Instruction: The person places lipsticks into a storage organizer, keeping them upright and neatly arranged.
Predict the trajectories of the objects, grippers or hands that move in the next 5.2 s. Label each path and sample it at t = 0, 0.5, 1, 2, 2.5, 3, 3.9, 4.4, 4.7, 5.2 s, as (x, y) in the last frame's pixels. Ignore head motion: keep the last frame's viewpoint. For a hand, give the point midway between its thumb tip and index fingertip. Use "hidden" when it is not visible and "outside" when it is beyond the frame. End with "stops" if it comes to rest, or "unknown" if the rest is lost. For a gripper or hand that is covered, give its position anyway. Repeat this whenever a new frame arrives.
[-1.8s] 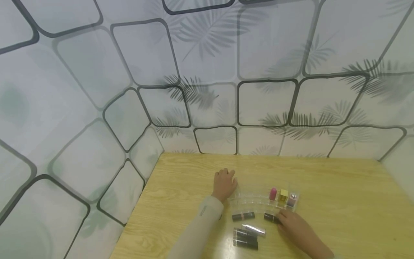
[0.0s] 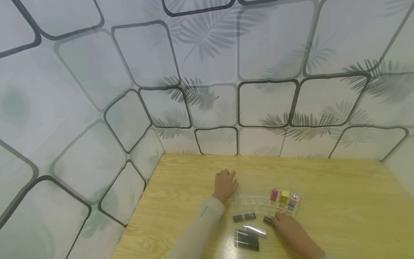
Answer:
black lipstick with thin gold band: (272, 222) (273, 225) (273, 226) (272, 220) (271, 210) (271, 199) (268, 188) (267, 189) stops
right hand: (274, 223) (277, 227) (278, 230) (270, 219) (270, 210) (270, 199) (267, 189) (265, 190) stops

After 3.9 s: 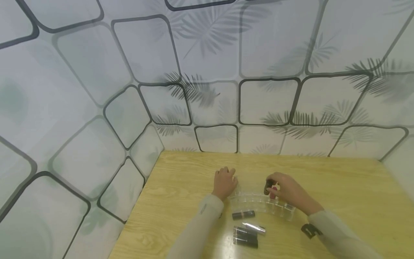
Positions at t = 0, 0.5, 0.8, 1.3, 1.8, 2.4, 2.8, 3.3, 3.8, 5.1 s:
right hand: (267, 188) (265, 189) (264, 190) (264, 191) (264, 192) (264, 191) (264, 189) (263, 187) (259, 202) (258, 229)

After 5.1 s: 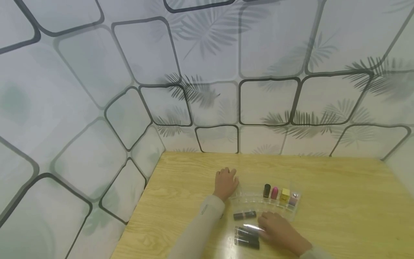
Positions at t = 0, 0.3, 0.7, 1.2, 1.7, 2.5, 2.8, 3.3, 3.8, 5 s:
silver lipstick: (255, 229) (255, 227) (256, 225) (256, 225) (259, 223) (259, 205) (256, 199) (256, 194) (257, 190) (259, 183)
right hand: (259, 229) (261, 229) (262, 227) (261, 225) (260, 223) (260, 207) (258, 201) (256, 196) (257, 193) (257, 188)

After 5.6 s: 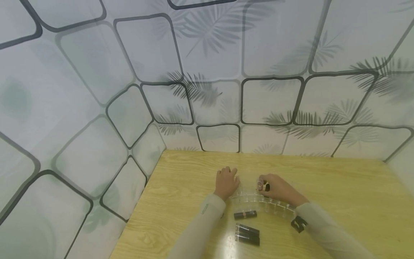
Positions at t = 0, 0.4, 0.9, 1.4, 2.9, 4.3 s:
right hand: (260, 191) (259, 193) (259, 192) (259, 193) (244, 214) (249, 221)

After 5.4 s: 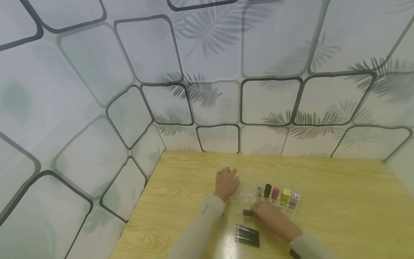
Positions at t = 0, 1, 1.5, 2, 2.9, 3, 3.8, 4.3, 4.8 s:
dark gray lipstick with pinkish band: (253, 214) (248, 195) (250, 189) (252, 181) (249, 185) (249, 186) (250, 190) stops
right hand: (253, 213) (249, 197) (249, 191) (250, 181) (247, 186) (247, 187) (248, 191) (249, 186) (245, 212)

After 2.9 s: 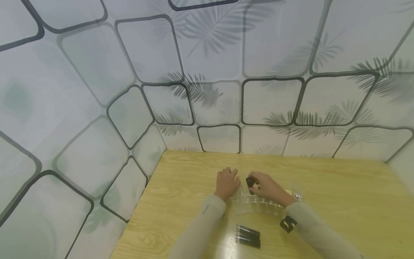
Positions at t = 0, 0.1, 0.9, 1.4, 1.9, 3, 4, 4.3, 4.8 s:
black lipstick with clear end: (248, 231) (248, 231) (248, 231) (248, 231) (248, 231) (248, 228) (248, 215) (248, 201) (249, 186)
black lipstick with clear end: (248, 242) (248, 242) (248, 242) (248, 242) (248, 242) (248, 242) (248, 225) (248, 217) (249, 215)
right hand: (248, 186) (248, 187) (249, 192) (250, 186) (246, 213) (245, 228) (244, 215) (245, 203) (247, 187)

